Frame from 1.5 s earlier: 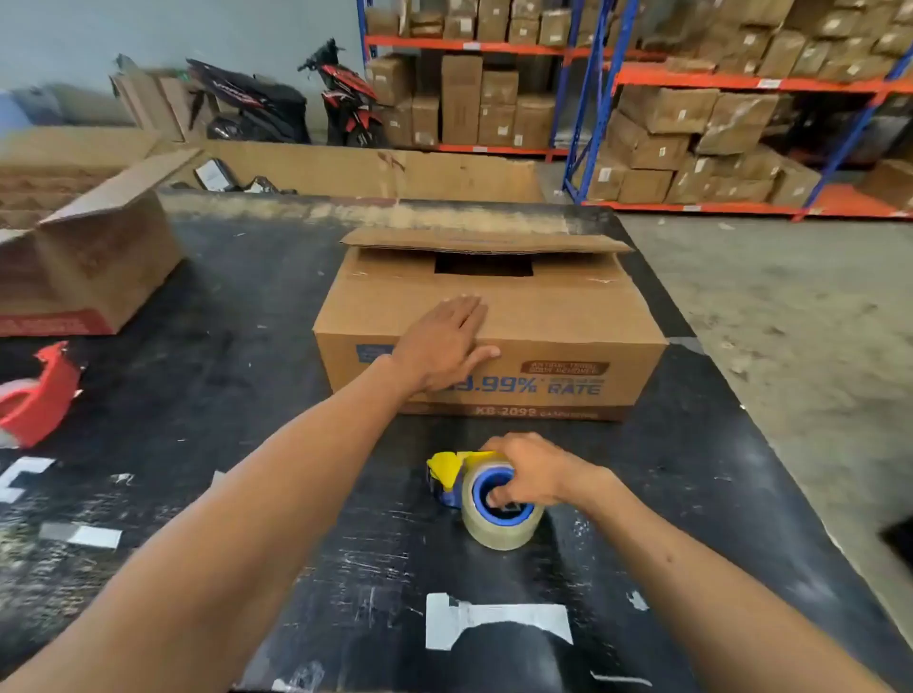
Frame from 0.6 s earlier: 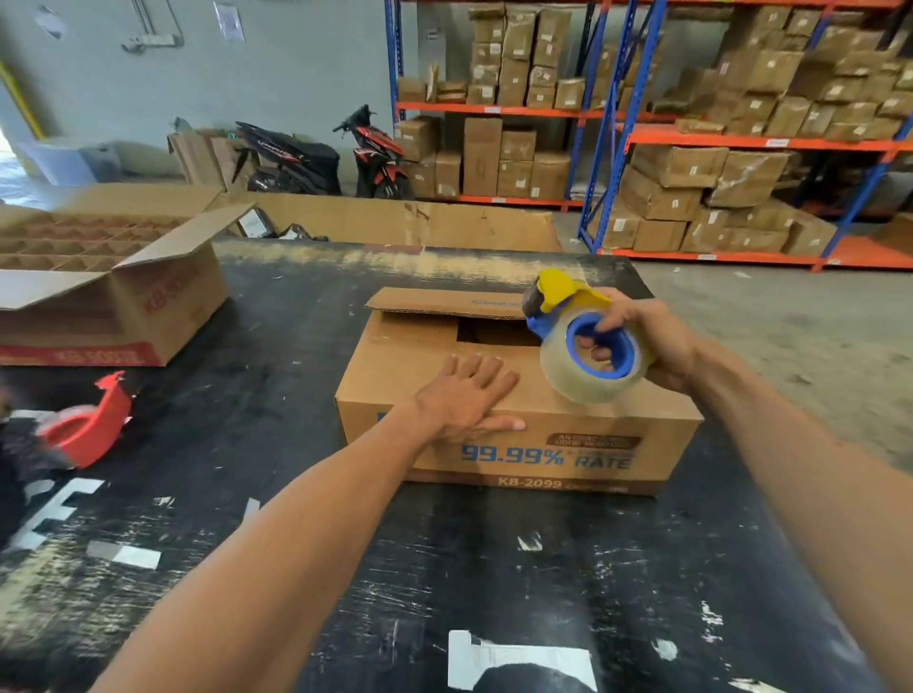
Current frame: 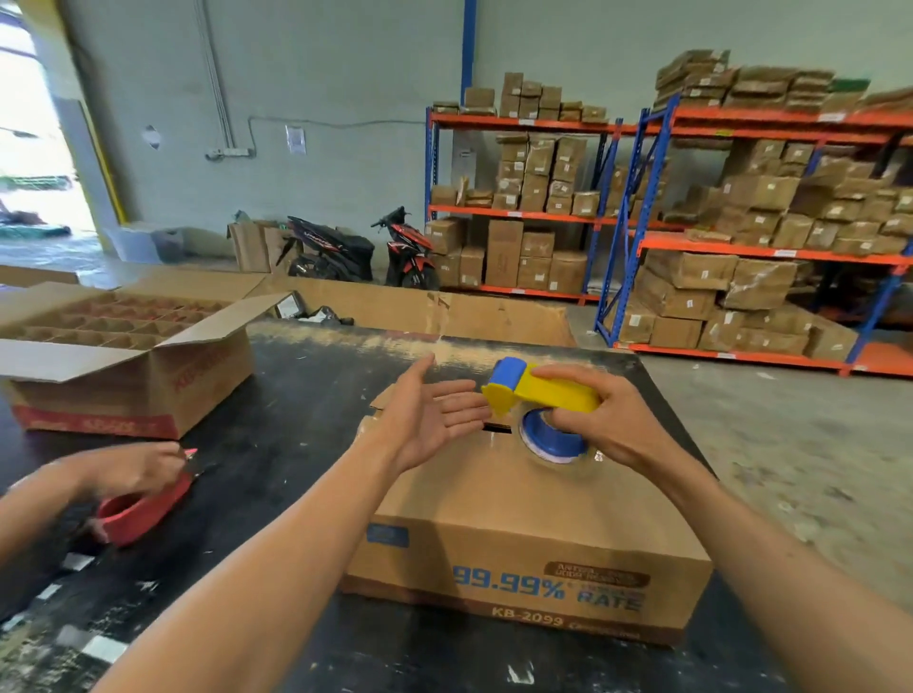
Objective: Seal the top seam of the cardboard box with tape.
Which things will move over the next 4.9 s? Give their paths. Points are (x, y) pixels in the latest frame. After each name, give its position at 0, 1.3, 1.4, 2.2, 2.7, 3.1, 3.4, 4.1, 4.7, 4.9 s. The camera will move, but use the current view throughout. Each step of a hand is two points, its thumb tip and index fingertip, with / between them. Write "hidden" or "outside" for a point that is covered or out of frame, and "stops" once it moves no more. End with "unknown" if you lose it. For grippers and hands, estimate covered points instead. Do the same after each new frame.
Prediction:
yellow and blue tape dispenser: (546, 410) (487, 393) (475, 401) (451, 414) (448, 414) (449, 414) (450, 416) (552, 431) (563, 431) (623, 430)
left hand: (439, 356)/(477, 391) (385, 378)/(385, 376) (381, 389)/(375, 385) (369, 420)/(356, 430) (375, 414)/(354, 438) (395, 389)/(384, 397) (400, 409)/(379, 395) (414, 410)/(385, 387) (486, 444)/(474, 416) (486, 445)/(474, 417)
right hand: (551, 414)/(534, 370) (472, 391)/(465, 361) (460, 399)/(453, 373) (432, 411)/(418, 390) (430, 413)/(416, 393) (428, 414)/(414, 395) (428, 409)/(416, 395) (526, 428)/(508, 414) (543, 428)/(520, 413) (605, 427)/(573, 411)

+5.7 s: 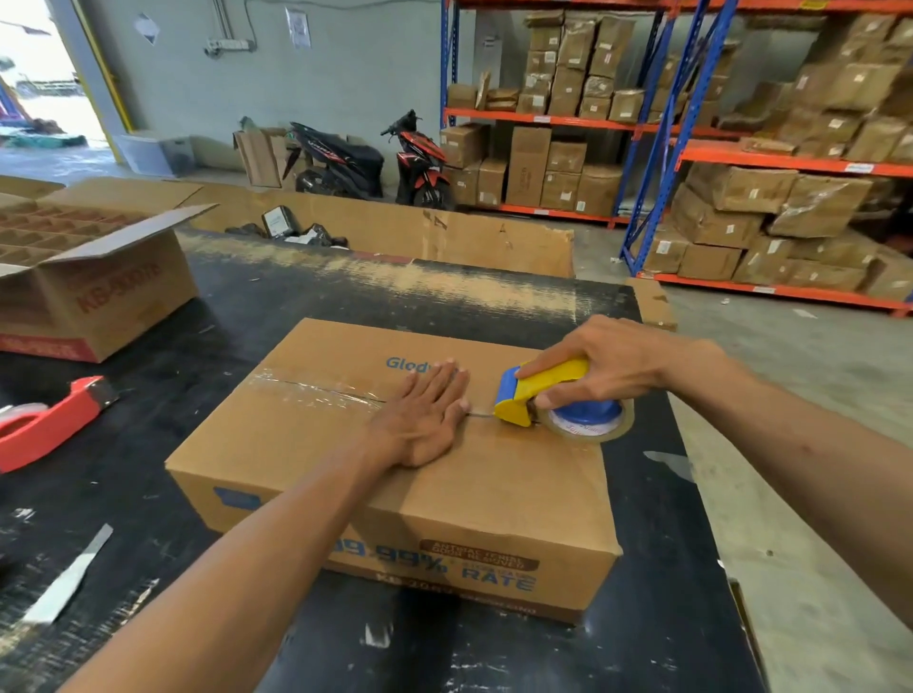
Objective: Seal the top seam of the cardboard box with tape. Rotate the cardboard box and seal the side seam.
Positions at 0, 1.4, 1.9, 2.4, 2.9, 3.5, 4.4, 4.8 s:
yellow and blue tape dispenser: (566, 399) (649, 432) (688, 432) (551, 366) (411, 369) (376, 399) (316, 391) (298, 397)
brown Glodway cardboard box with blue print: (407, 460) (407, 460) (407, 460) (434, 420) (383, 432) (376, 442) stops
left hand: (461, 399)/(462, 367) (624, 453)/(566, 387) (576, 419)/(547, 374) (477, 489)/(509, 417) (404, 505)/(433, 428) (337, 382)/(379, 380) (278, 368)/(310, 343) (271, 380)/(297, 378)
right hand: (537, 397)/(510, 371) (640, 458)/(609, 423) (658, 434)/(640, 396) (543, 341)/(533, 310) (395, 344)/(409, 308) (356, 387)/(377, 325) (309, 431)/(314, 349) (289, 427)/(288, 345)

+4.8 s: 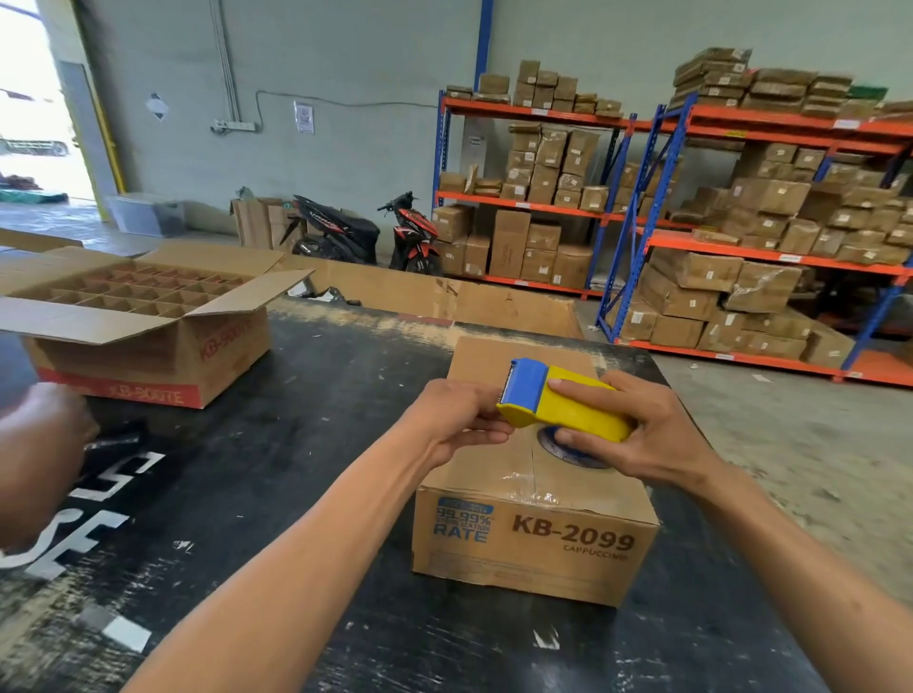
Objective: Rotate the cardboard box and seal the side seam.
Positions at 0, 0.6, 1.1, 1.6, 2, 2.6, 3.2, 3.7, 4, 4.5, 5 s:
yellow and blue tape dispenser: (566, 412) (578, 495) (567, 496) (563, 491) (561, 487) (611, 495) (626, 496) (688, 507) (729, 512) (738, 521) (710, 526)
left hand: (495, 406)/(512, 405) (431, 478)/(435, 485) (433, 485)/(415, 474) (438, 480)/(411, 430) (491, 502)/(504, 447) (493, 502)/(495, 450) (552, 506)/(560, 447) (549, 506)/(550, 454) (559, 506)/(558, 456) (629, 522)/(622, 464) (628, 516)/(617, 462)
right hand: (562, 433)/(553, 375) (562, 512)/(532, 463) (546, 515)/(518, 469) (543, 512)/(517, 466) (543, 510)/(516, 462) (599, 523)/(562, 476) (627, 517)/(576, 479) (691, 537)/(637, 492) (747, 553)/(690, 510) (760, 562)/(711, 512) (736, 578)/(694, 536)

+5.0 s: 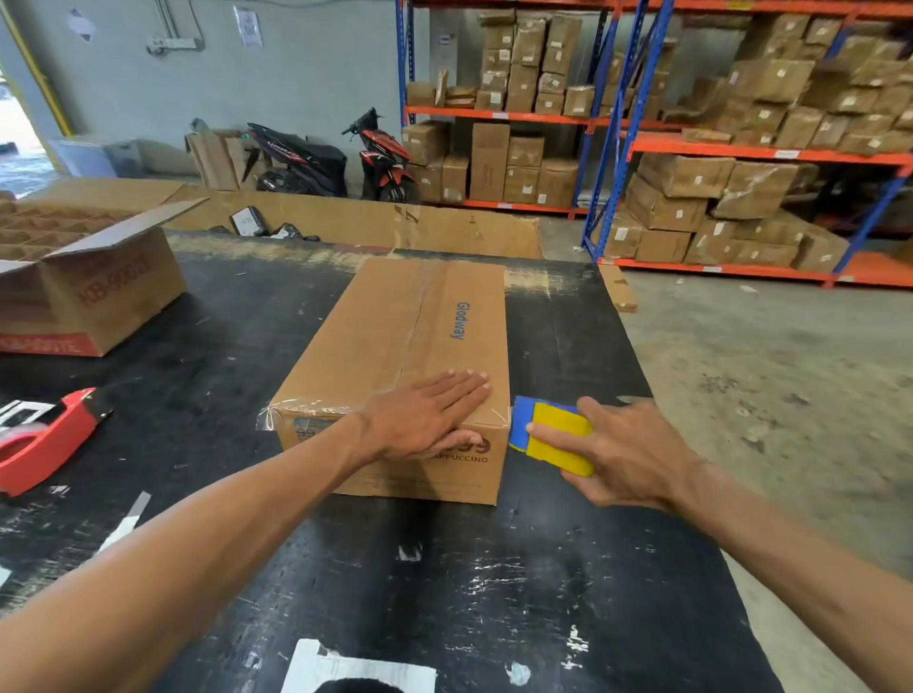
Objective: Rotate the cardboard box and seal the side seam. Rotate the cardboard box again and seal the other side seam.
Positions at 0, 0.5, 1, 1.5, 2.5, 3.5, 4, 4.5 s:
yellow and blue tape dispenser: (559, 436) (591, 413) (572, 334) (573, 350) (544, 342) (506, 358) (481, 337) (425, 370)
brown Glodway cardboard box with blue print: (404, 379) (404, 379) (488, 385) (434, 379) (453, 372) (425, 379) (420, 386) (420, 386)
left hand: (478, 432)/(484, 379) (509, 413)/(482, 393) (456, 417)/(450, 362) (345, 379)/(379, 349) (456, 427)/(468, 354) (408, 431)/(433, 372) (360, 317)/(408, 349) (370, 357)/(382, 344)
right hand: (574, 484)/(546, 446) (580, 428)/(558, 398) (544, 322)/(551, 281) (546, 334)/(552, 300) (523, 319)/(531, 291) (483, 342)/(487, 309) (472, 374)/(473, 308) (420, 401)/(407, 340)

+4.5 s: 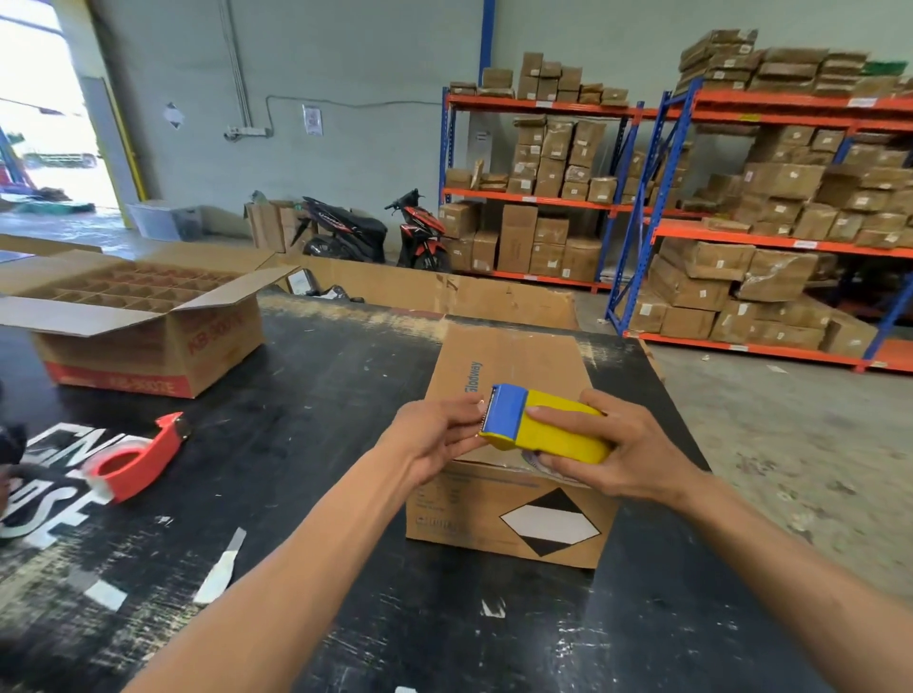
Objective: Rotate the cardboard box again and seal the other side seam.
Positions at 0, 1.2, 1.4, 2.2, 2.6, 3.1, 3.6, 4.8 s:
yellow and blue tape dispenser: (548, 427) (503, 456) (502, 455) (500, 454) (503, 454) (500, 456) (500, 453) (592, 466)
left hand: (485, 413)/(490, 403) (412, 445)/(391, 422) (411, 447)/(377, 416) (418, 432)/(415, 439) (402, 430)/(407, 434) (398, 454)/(400, 459) (422, 414)/(423, 387) (498, 455)/(497, 406)
right hand: (543, 454)/(530, 400) (496, 474)/(464, 440) (497, 473)/(465, 439) (495, 469)/(465, 437) (498, 474)/(470, 440) (496, 472)/(464, 441) (496, 470)/(464, 437) (588, 485)/(548, 455)

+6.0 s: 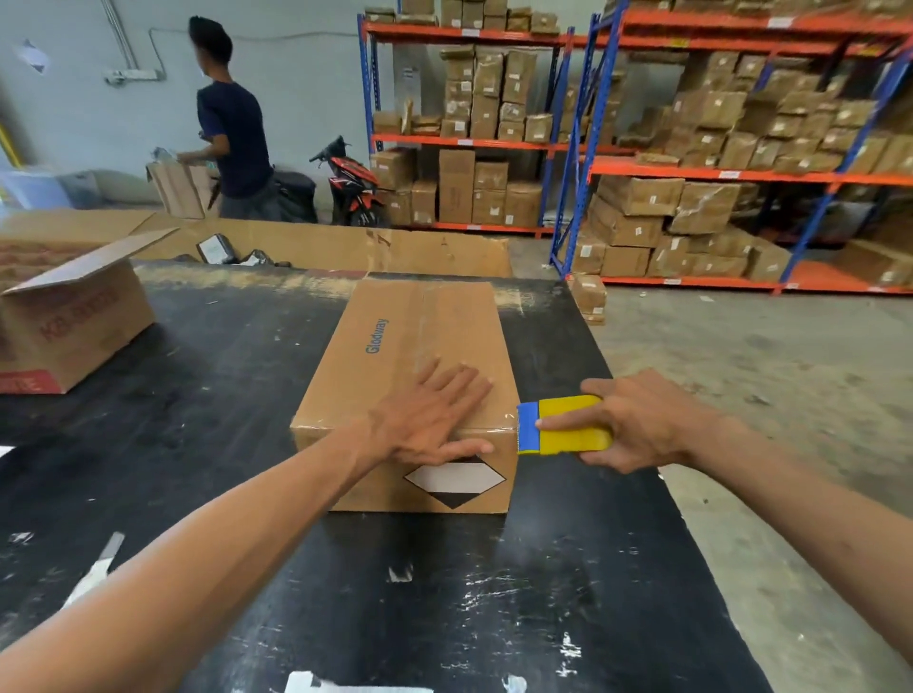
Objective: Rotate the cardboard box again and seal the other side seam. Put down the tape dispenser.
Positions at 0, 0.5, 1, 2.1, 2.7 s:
yellow and blue tape dispenser: (571, 426) (602, 428) (559, 446) (492, 522) (437, 535)
brown Glodway cardboard box with blue print: (414, 394) (414, 394) (414, 394) (469, 389) (429, 380)
left hand: (488, 440)/(489, 377) (495, 438)/(501, 391) (494, 436)/(499, 390) (462, 438)/(437, 368) (382, 415)/(385, 353)
right hand: (571, 449)/(529, 419) (608, 468)/(567, 428) (570, 481)/(553, 456) (476, 507)/(485, 485) (435, 502)/(437, 512)

